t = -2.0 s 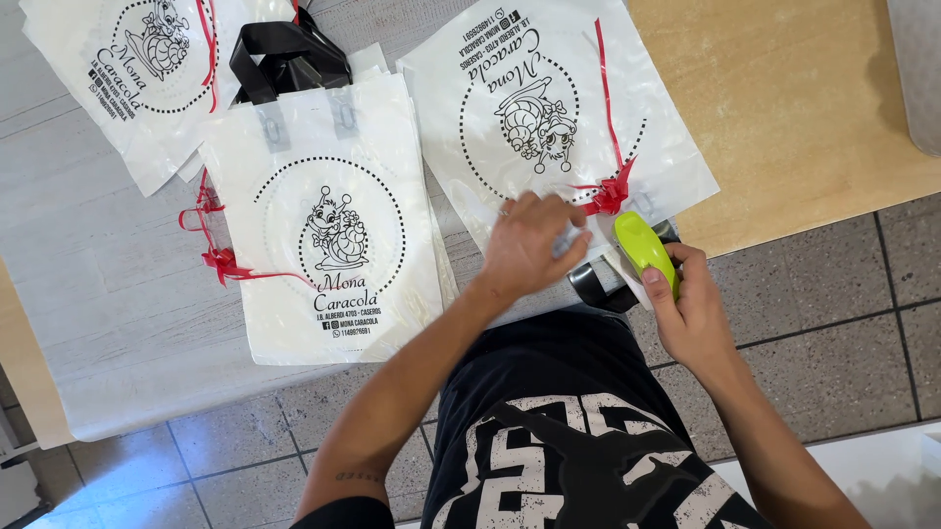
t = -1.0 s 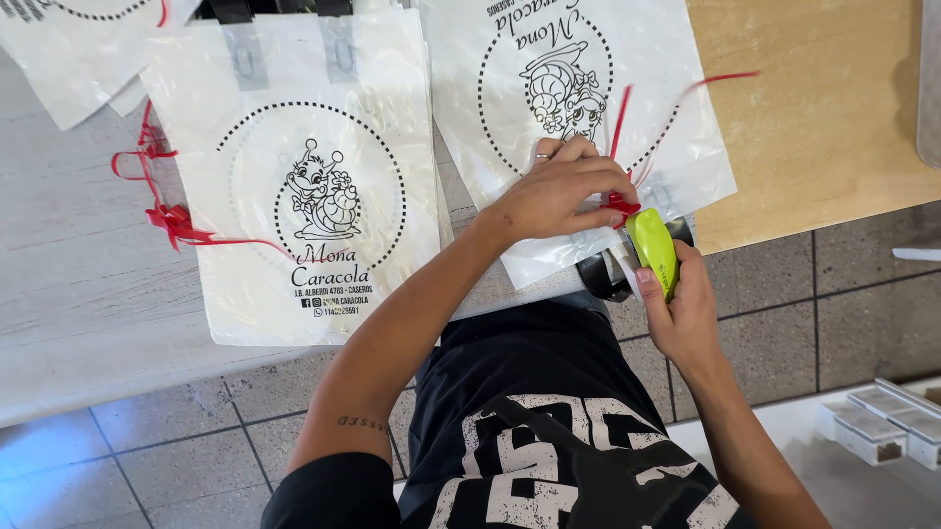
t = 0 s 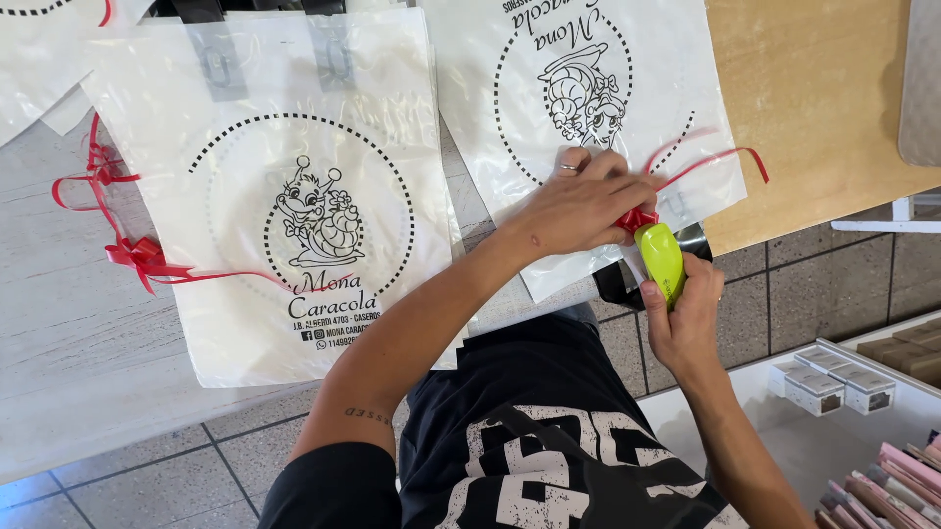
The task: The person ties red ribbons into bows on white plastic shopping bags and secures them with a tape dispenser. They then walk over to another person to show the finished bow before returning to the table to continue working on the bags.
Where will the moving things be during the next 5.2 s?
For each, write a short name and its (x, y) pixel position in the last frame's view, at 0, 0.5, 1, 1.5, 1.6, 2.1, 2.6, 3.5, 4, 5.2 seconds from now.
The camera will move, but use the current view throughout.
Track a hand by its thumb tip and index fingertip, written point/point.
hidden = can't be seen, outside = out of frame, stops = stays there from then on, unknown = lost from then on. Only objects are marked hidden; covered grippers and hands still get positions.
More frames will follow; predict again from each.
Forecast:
lime green stapler: (660, 262) (664, 258) (669, 256) (663, 258) (662, 259) (666, 258) (667, 259) (663, 254) (655, 239) (652, 247)
left hand: (626, 237)/(644, 205) (633, 236)/(641, 208) (644, 224)/(643, 205) (634, 217)/(640, 203) (634, 216)/(639, 203) (622, 226)/(636, 208) (634, 215)/(642, 206) (626, 227)/(645, 208) (621, 220)/(651, 200) (617, 225)/(651, 210)
right hand: (649, 285)/(677, 257) (657, 280)/(679, 253) (665, 278)/(683, 253) (653, 279)/(679, 253) (652, 279)/(679, 253) (658, 280)/(681, 255) (658, 282)/(680, 255) (653, 274)/(680, 244) (650, 260)/(667, 218) (646, 265)/(656, 228)

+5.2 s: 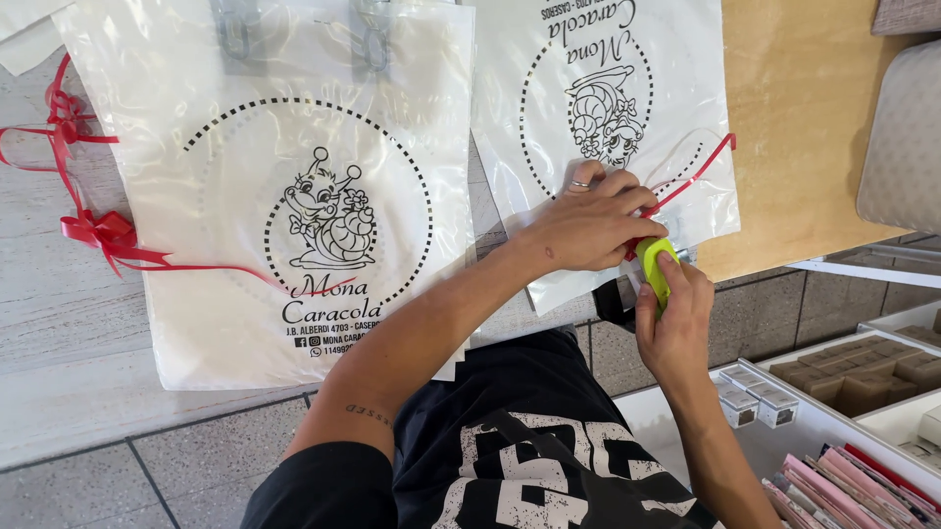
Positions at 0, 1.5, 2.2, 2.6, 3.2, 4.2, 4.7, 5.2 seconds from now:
lime green stapler: (657, 270) (663, 267) (658, 268) (656, 264) (657, 266) (681, 297) (829, 211) (888, 219)
left hand: (622, 245)/(656, 234) (643, 257)/(659, 234) (635, 250)/(660, 233) (632, 249)/(658, 232) (634, 269)/(662, 235) (605, 245)/(618, 207) (637, 248)/(639, 247) (652, 244)/(640, 235)
right hand: (647, 287)/(664, 252) (658, 287)/(677, 251) (649, 289)/(669, 252) (647, 284)/(663, 246) (644, 277)/(654, 242) (658, 309)/(686, 274) (796, 217)/(836, 184) (676, 252)/(688, 222)

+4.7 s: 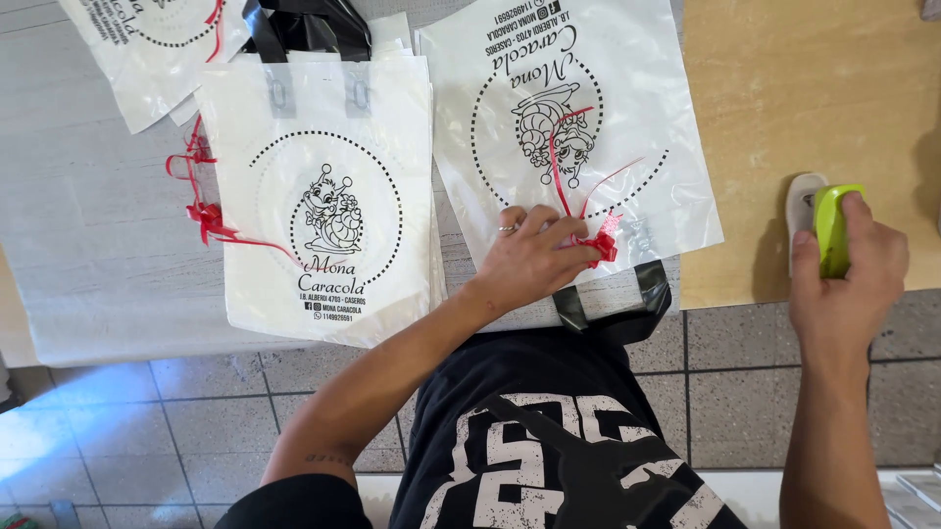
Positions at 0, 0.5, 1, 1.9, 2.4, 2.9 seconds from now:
lime green stapler: (825, 229) (863, 236) (863, 236) (863, 236) hidden hidden
red ribbon bow: (600, 242) (604, 241) (605, 242) (693, 280) (458, 171) outside
white printed plastic bag with black handles: (568, 135) (568, 135) (568, 135) (706, 177) (434, 118) (116, 49)
left hand: (591, 257)/(592, 256) (602, 253)/(594, 245) (604, 255)/(593, 248) (558, 194)/(543, 148) (270, 128)/(350, 34) outside
right hand: (807, 238)/(850, 198) (641, 266)/(649, 234) (636, 271)/(646, 236) (798, 310)/(809, 288) unknown

